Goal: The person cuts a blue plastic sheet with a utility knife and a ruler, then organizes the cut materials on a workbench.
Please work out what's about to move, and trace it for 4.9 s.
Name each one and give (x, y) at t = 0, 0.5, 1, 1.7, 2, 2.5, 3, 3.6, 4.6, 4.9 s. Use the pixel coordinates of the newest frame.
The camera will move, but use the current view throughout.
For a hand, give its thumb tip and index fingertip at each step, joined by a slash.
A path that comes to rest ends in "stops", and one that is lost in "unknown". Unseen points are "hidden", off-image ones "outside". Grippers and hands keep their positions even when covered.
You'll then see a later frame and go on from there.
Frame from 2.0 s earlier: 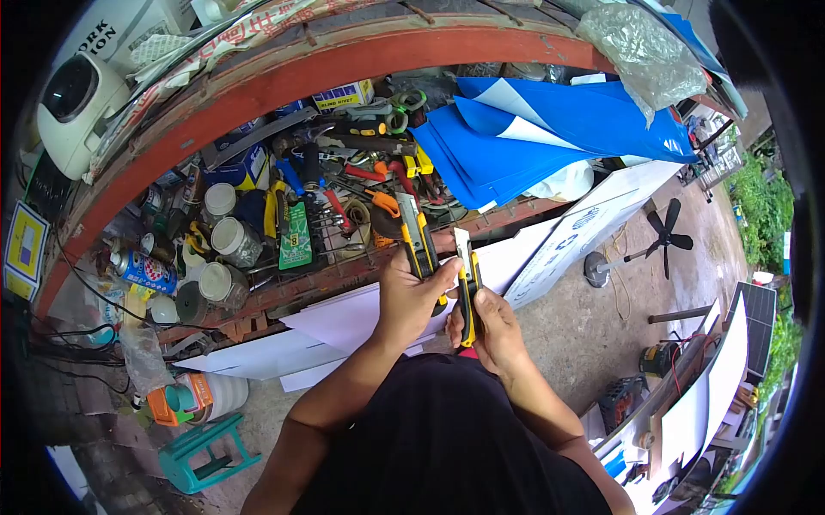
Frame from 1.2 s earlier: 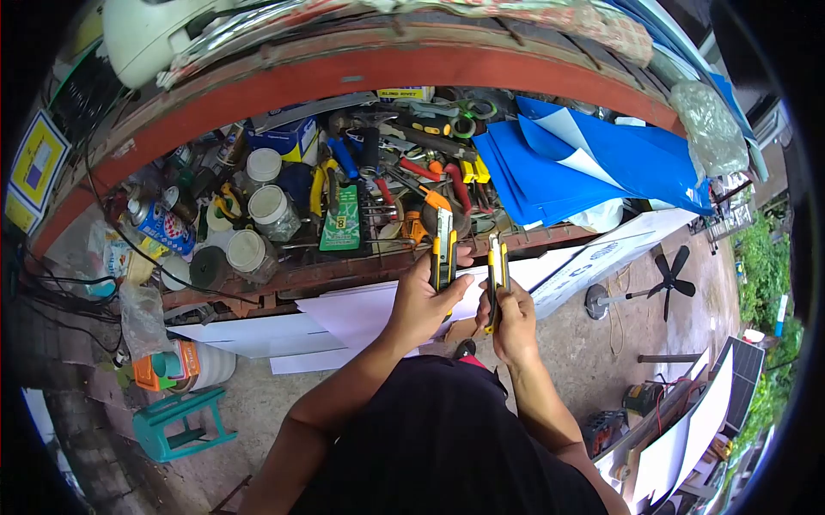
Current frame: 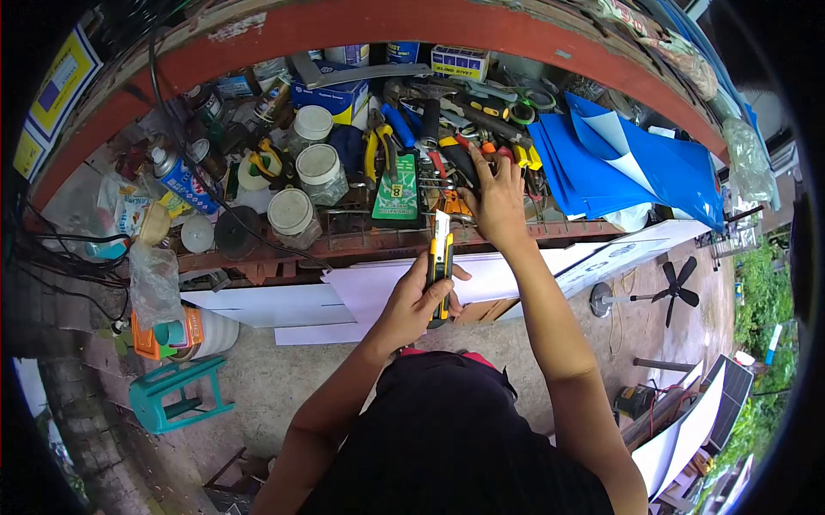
yellow and black utility knife: (441, 260) (454, 283) (505, 372) (351, 342) (322, 323) (345, 319) (459, 398) (539, 478) (530, 497) (527, 476)
yellow and black utility knife: (459, 160) (477, 172) stops
yellow-handled pliers: (379, 145) (379, 145) (379, 145) (379, 145) (379, 145) (398, 160) (529, 400) (544, 499) (537, 513) (534, 501)
left hand: (449, 280)/(453, 247) (458, 307)/(461, 275) (502, 391)/(511, 367) (351, 362)/(361, 332) (320, 343)/(331, 320) (341, 337)/(356, 318) (454, 406)/(469, 391) (543, 487)/(540, 475) (537, 502)/(531, 498) (530, 486)/(533, 469)
right hand: (465, 193)/(475, 145) (507, 236)/(512, 215) (514, 382)/(509, 375) (389, 159)/(402, 152) (377, 156)/(403, 148) (402, 165)/(427, 168) (512, 438)/(519, 420) outside/(541, 505) outside outside

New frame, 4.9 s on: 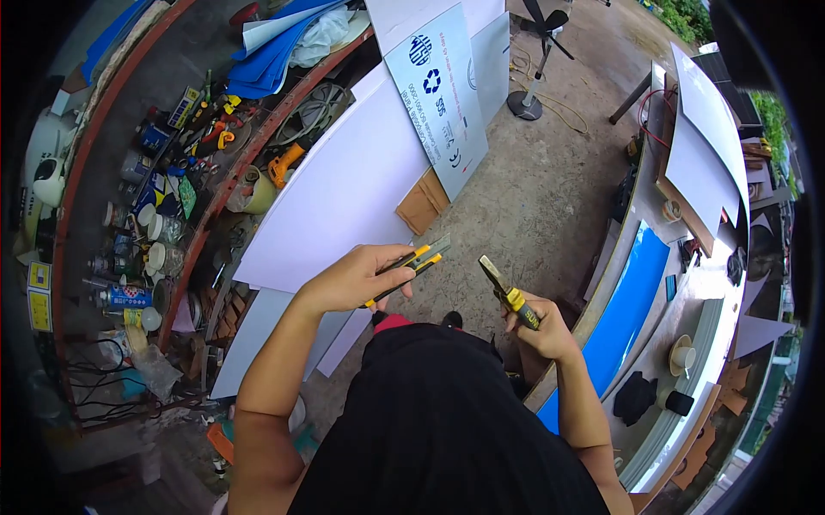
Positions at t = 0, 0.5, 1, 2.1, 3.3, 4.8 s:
yellow and black utility knife: (407, 267) (364, 272) (297, 245) (307, 189) (475, 180) (639, 114)
yellow-handled pliers: (511, 295) (468, 292) (389, 282) (381, 235) (565, 268) (668, 280)
left hand: (412, 272)/(422, 257) (363, 279)/(384, 261) (297, 257)/(313, 237) (318, 208)/(314, 178) (485, 197)/(481, 176) (646, 125)/(638, 116)
right hand: (520, 333)/(512, 331) (474, 333)/(468, 329) (392, 323)/(383, 317) (390, 264)/(380, 261) (553, 275)/(559, 286) (665, 285)/(671, 286)

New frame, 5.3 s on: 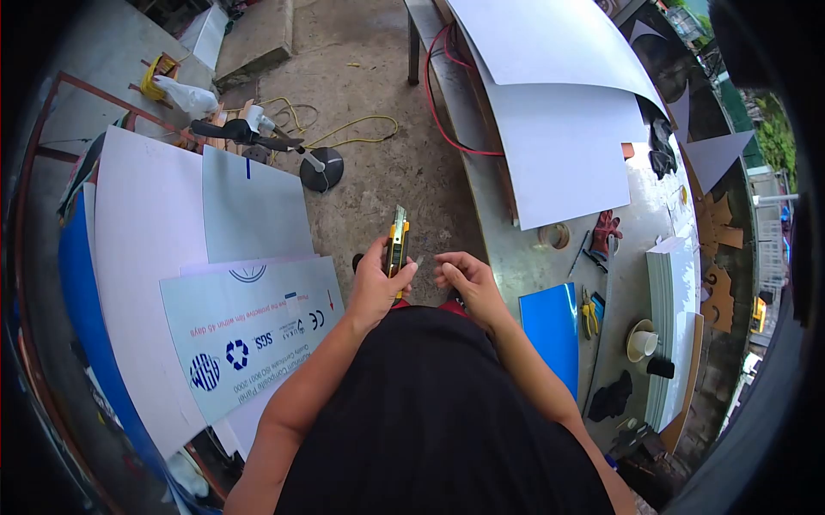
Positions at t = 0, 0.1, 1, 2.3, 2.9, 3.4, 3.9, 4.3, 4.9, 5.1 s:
yellow and black utility knife: (397, 247) (377, 235) (287, 269) (302, 202) (406, 309) (481, 431) (522, 446) (549, 439) (582, 383) (584, 384)
left hand: (416, 266)/(402, 239) (388, 252)/(377, 225) (289, 268)/(284, 262) (297, 200)/(304, 194) (404, 328)/(417, 321) (485, 453)/(493, 443) (527, 455)/(534, 448) (530, 394)/(539, 386) (495, 404)/(494, 393) (465, 413)/(460, 403)
right hand: (445, 266)/(437, 260) (411, 249)/(403, 245) (389, 176)/(389, 178) (376, 212)/(377, 212) (405, 343)/(408, 334) (468, 453)/(475, 445) (514, 453)/(520, 451) (546, 447)/(552, 445) (587, 400)/(592, 393) (592, 400)/(598, 395)

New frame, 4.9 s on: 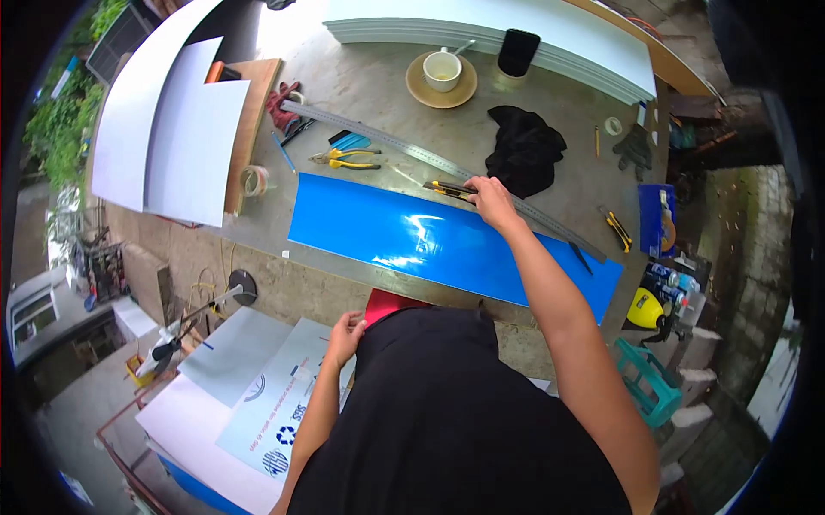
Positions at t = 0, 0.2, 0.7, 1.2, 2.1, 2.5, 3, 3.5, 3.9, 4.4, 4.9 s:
left hand: (365, 322)/(361, 312) (368, 348)/(364, 342) (356, 334)/(353, 324) (345, 347)/(344, 341) (417, 344)/(414, 336) (440, 356)/(434, 346) (446, 375)/(439, 368) (431, 369)/(426, 363) (380, 335)/(381, 331) (324, 282)/(309, 267) (326, 268)/(313, 245)
right hand: (471, 199)/(467, 187) (474, 193)/(473, 181) (499, 283)/(496, 276) (491, 366)/(490, 361) (574, 326)/(573, 320) (610, 287)/(609, 282) (603, 277)/(602, 273) (588, 281)/(586, 275) (569, 312)/(569, 306) (506, 349)/(507, 343) (494, 351)/(497, 345)

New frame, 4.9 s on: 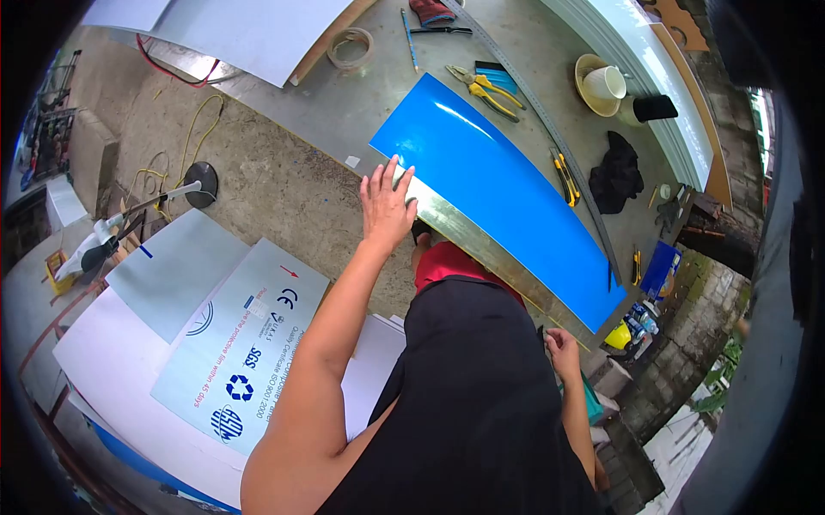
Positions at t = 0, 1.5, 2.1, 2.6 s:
black pen: (610, 276) (610, 276) (608, 274) (590, 219)
left hand: (413, 201)/(413, 167) (459, 262)/(462, 230) (456, 288)/(446, 266) (464, 279)/(455, 259)
right hand: (548, 338)/(548, 333) (609, 241)/(612, 235) (607, 279)/(615, 276) (594, 228)/(597, 223)

